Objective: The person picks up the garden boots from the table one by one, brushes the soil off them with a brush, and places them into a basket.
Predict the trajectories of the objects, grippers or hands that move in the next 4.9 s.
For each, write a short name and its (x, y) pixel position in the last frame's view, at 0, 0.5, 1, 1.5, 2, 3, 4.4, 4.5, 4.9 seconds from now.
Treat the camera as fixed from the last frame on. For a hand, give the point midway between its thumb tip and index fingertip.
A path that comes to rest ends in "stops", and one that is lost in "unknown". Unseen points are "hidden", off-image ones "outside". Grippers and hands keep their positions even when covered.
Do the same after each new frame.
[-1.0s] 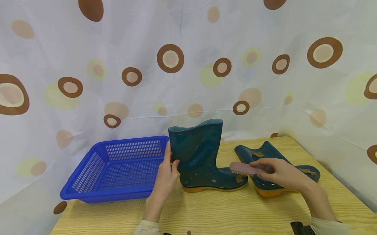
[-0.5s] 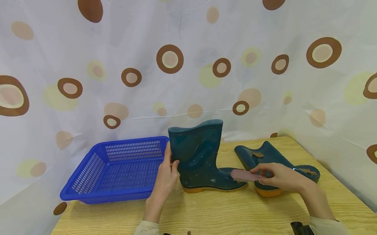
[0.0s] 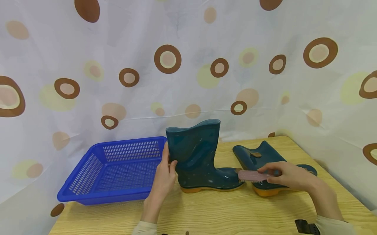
pink scrubbing brush: (257, 176) (251, 167) (249, 170) (254, 172) (246, 165) (257, 175) (246, 177) (246, 170) (247, 174)
right hand: (262, 174) (256, 166) (254, 169) (259, 170) (252, 166) (262, 173) (250, 171) (251, 168) (251, 173)

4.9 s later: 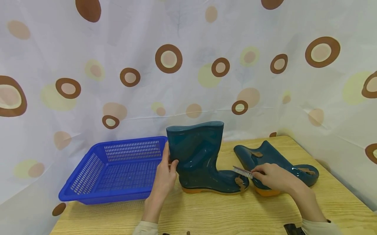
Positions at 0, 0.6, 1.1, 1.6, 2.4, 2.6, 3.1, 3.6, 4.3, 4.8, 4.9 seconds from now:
pink scrubbing brush: (248, 174) (253, 175) (253, 174) (254, 175) (253, 179) (251, 176) (252, 173) (248, 175) (256, 171) (247, 159) (246, 154)
right hand: (253, 173) (258, 176) (257, 174) (258, 175) (258, 177) (256, 173) (256, 170) (254, 173) (259, 169) (255, 163) (255, 161)

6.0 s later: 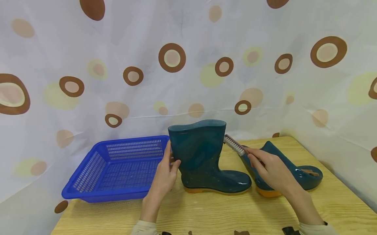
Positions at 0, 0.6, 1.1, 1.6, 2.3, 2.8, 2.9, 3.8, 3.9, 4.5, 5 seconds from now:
teal rubber garden boot: (201, 163) (202, 163) (203, 164) (203, 164) (203, 166) (223, 174) (223, 176) (214, 176) (214, 177) (215, 178) (218, 174)
pink scrubbing brush: (241, 148) (239, 151) (239, 152) (238, 152) (244, 150) (250, 146) (249, 147) (239, 153) (239, 154) (240, 153) (246, 150)
left hand: (180, 147) (186, 143) (218, 139) (230, 140) (229, 141) (227, 145) (225, 145) (208, 152) (213, 156) (216, 159) (215, 154)
right hand: (249, 152) (247, 154) (247, 154) (246, 155) (253, 153) (258, 150) (257, 151) (248, 155) (248, 155) (249, 155) (254, 152)

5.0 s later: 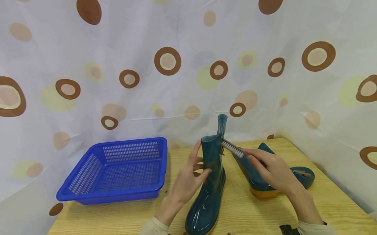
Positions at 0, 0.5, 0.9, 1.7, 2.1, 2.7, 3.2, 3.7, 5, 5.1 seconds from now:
pink scrubbing brush: (240, 151) (241, 154) (239, 155) (234, 150) (231, 155) (240, 149) (234, 153) (233, 158) stops
left hand: (209, 155) (199, 148) (196, 148) (195, 151) stops
right hand: (247, 153) (250, 156) (249, 157) (244, 155) (242, 159) (251, 154) (246, 158) (246, 161) (244, 163) (244, 163)

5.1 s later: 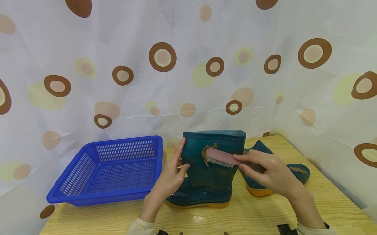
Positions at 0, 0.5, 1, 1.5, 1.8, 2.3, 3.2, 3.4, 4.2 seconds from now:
pink scrubbing brush: (229, 159) (230, 153) (226, 158) (228, 156) (228, 151) (226, 160) (228, 152) (225, 155) (230, 169)

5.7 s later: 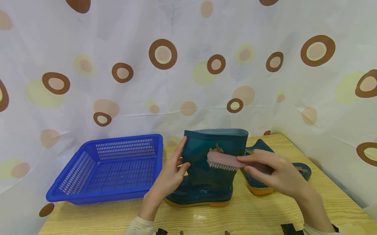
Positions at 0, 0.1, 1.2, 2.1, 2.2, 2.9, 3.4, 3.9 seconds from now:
pink scrubbing brush: (231, 162) (237, 149) (239, 146) (235, 155) (236, 151) (227, 172) (233, 151) (229, 174)
right hand: (244, 163) (248, 155) (251, 153) (247, 159) (248, 156) (238, 170) (243, 157) (241, 172)

